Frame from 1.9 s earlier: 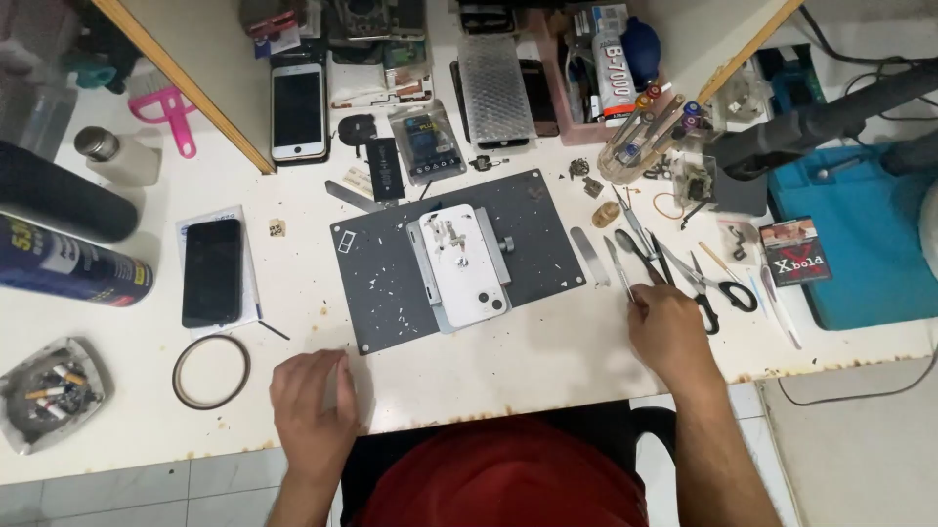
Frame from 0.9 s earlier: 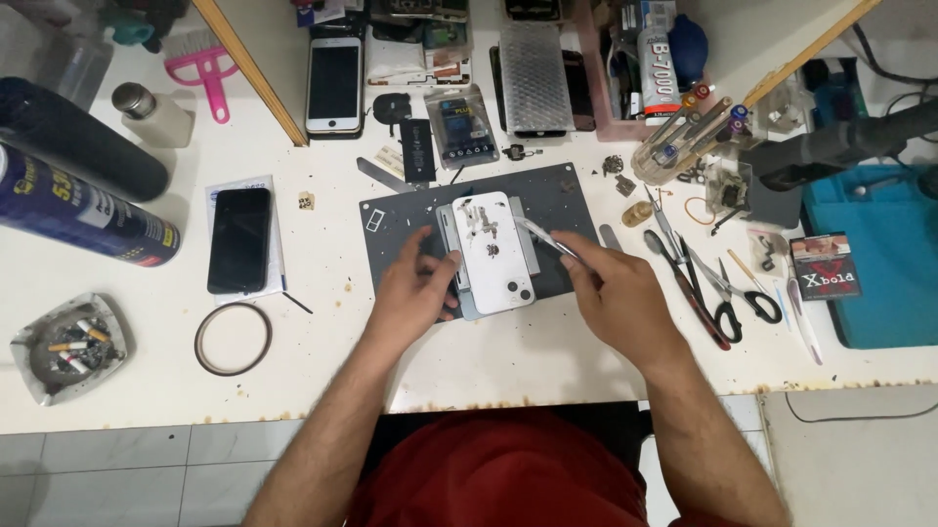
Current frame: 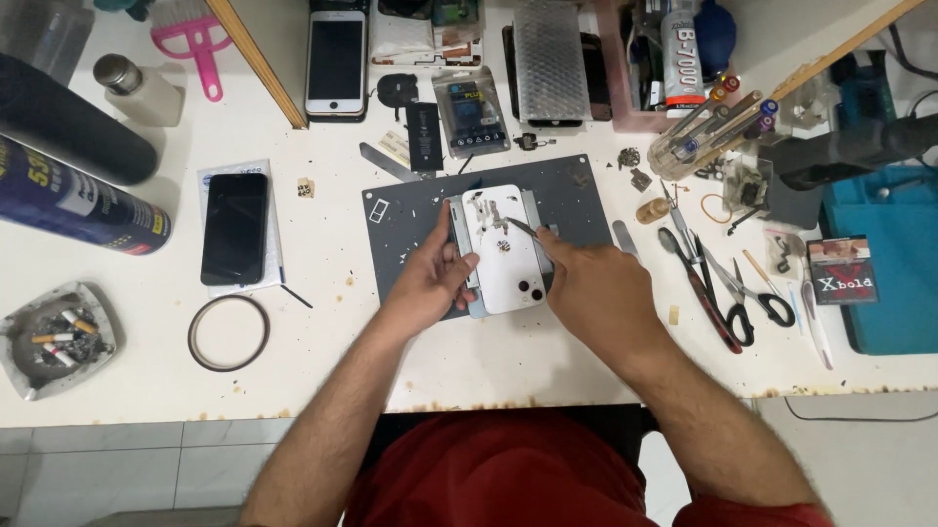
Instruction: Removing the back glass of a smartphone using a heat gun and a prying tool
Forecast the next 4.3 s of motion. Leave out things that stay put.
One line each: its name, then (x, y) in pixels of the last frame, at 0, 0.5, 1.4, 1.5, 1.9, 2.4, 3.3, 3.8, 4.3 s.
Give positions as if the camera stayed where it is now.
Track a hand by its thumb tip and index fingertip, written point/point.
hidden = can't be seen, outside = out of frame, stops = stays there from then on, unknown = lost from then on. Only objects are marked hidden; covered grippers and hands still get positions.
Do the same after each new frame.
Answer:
thin metal prying blade: (535, 236) (543, 234) (534, 231) (533, 230) (530, 227) (531, 216) (531, 225) stops
left hand: (470, 260)/(447, 213) (468, 255)/(454, 230) stops
right hand: (564, 257)/(547, 243) (566, 248)/(553, 234) (555, 247)/(543, 236) (556, 246)/(544, 235) (560, 257)/(537, 236) (561, 234)/(540, 218) (565, 244)/(543, 232) (564, 247)/(539, 231) (554, 236)/(536, 232)

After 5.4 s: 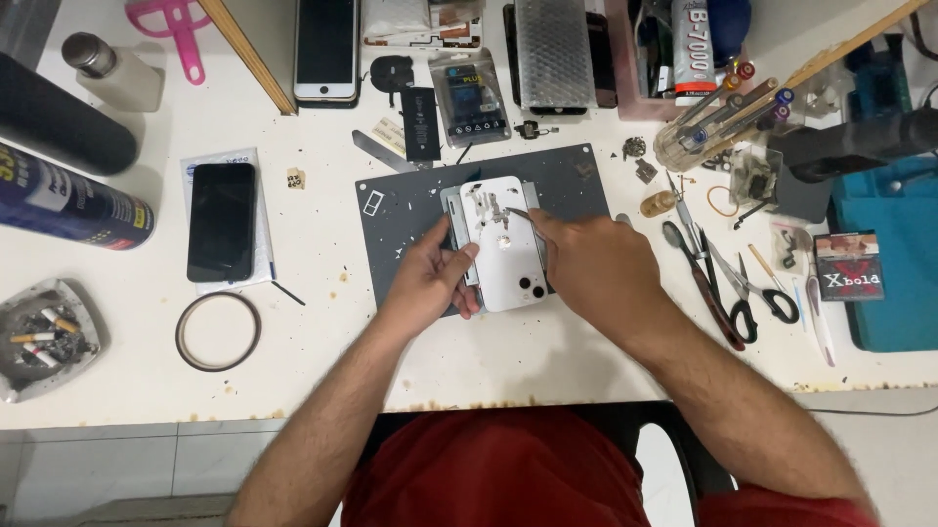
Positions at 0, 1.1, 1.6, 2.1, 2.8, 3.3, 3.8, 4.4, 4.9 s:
right hand: (550, 232)/(542, 226) (559, 236)/(544, 230) (562, 243)/(541, 224) (558, 238)/(539, 227) (555, 243)/(539, 228) (557, 253)/(535, 227) (551, 230)/(539, 222) (557, 249)/(543, 234) (552, 251)/(535, 223)

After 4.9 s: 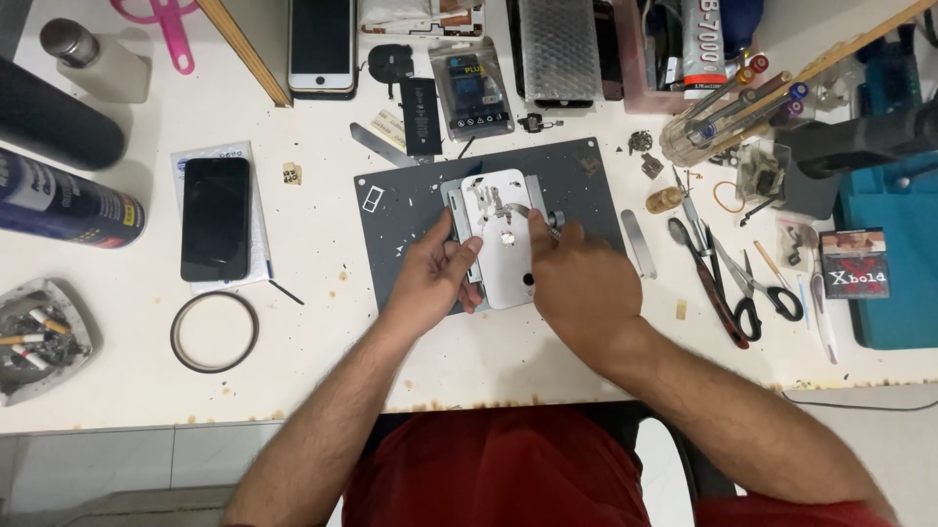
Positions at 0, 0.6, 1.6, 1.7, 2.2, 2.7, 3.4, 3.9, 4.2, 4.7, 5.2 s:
thin metal prying blade: (531, 215) (535, 218) (680, 262) (706, 259) (687, 276) (687, 276) hidden hidden hidden hidden hidden
black heat gun with ribbed hose: (900, 133) (900, 133) (900, 133) (900, 133) outside outside (660, 134) (631, 126) (632, 123) (624, 122) (622, 123)
left hand: (476, 244)/(454, 220) (473, 239)/(453, 216) (473, 234)/(457, 215) (475, 234)/(459, 218) (379, 304)/(369, 282) (354, 327)/(339, 307) (361, 321)/(345, 308) stops
right hand: (559, 252)/(540, 223) (567, 255)/(549, 227) (693, 281)/(688, 264) (697, 268)/(706, 248) outside outside (637, 69)/(642, 117) (592, 75)/(610, 107) (584, 76)/(598, 111) stops

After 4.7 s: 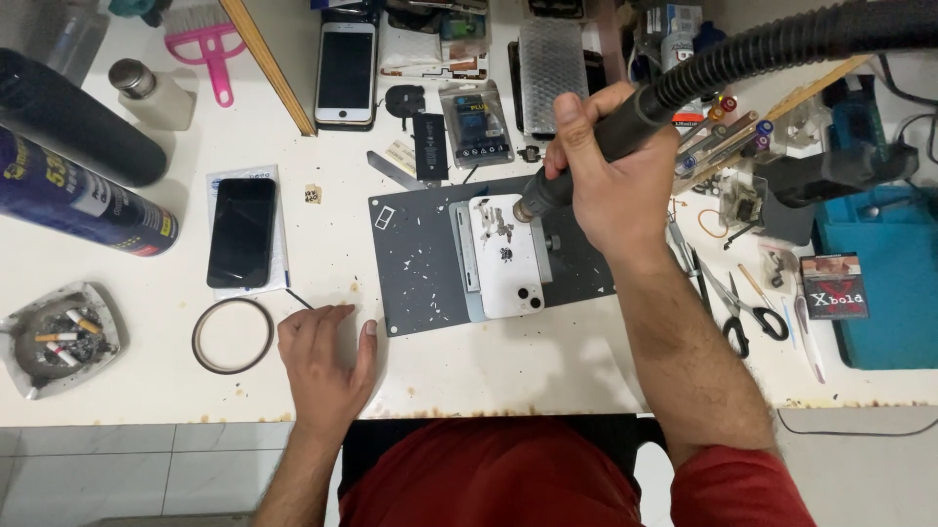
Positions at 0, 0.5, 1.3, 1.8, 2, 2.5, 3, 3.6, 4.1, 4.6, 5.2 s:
black heat gun with ribbed hose: (605, 143) (603, 144) (601, 145) (602, 147) (603, 143) (599, 141) (599, 142) (590, 141) (585, 134) (591, 134) (593, 133)
right hand: (560, 100)/(579, 132) (562, 103)/(577, 131) (559, 106)/(578, 132) (557, 109)/(577, 134) (559, 106)/(578, 133) (554, 102)/(574, 136) (552, 101)/(575, 134) (541, 100)/(560, 130) (534, 95)/(553, 124) (540, 94)/(559, 125) (542, 92)/(561, 123)

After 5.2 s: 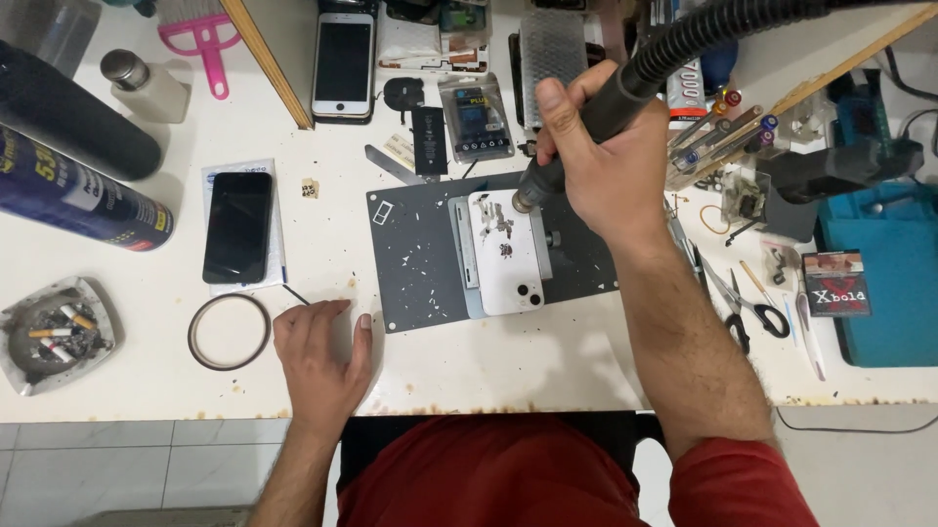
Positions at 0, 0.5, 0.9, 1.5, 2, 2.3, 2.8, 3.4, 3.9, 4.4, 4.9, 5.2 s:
black heat gun with ribbed hose: (595, 127) (592, 131) (598, 138) (608, 149) (596, 129) (587, 125) (598, 131) (598, 124) (603, 138) (609, 139) (592, 127) (593, 124)
right hand: (543, 84)/(563, 116) (541, 90)/(558, 123) (547, 98)/(567, 130) (556, 114)/(577, 141) (545, 89)/(559, 122) (532, 87)/(552, 121) (545, 89)/(562, 122) (548, 86)/(566, 118) (551, 97)/(569, 132) (556, 99)/(574, 132) (539, 92)/(559, 125) (542, 88)/(564, 119)

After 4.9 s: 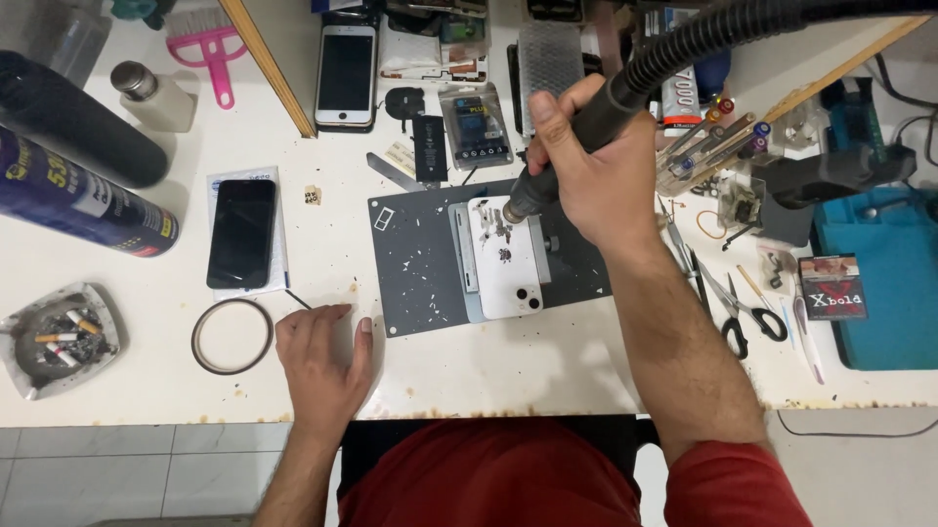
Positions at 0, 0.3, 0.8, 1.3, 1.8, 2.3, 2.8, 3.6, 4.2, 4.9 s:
black heat gun with ribbed hose: (586, 133) (588, 131) (597, 143) (612, 156) (596, 125) (589, 130) (604, 151) (601, 155) outside (924, 148)
right hand: (535, 99)/(554, 132) (538, 96)/(559, 126) (546, 107)/(566, 139) (564, 121)/(582, 146) (546, 89)/(559, 117) (537, 94)/(554, 126) (555, 115)/(572, 145) (551, 126)/(572, 150) outside outside

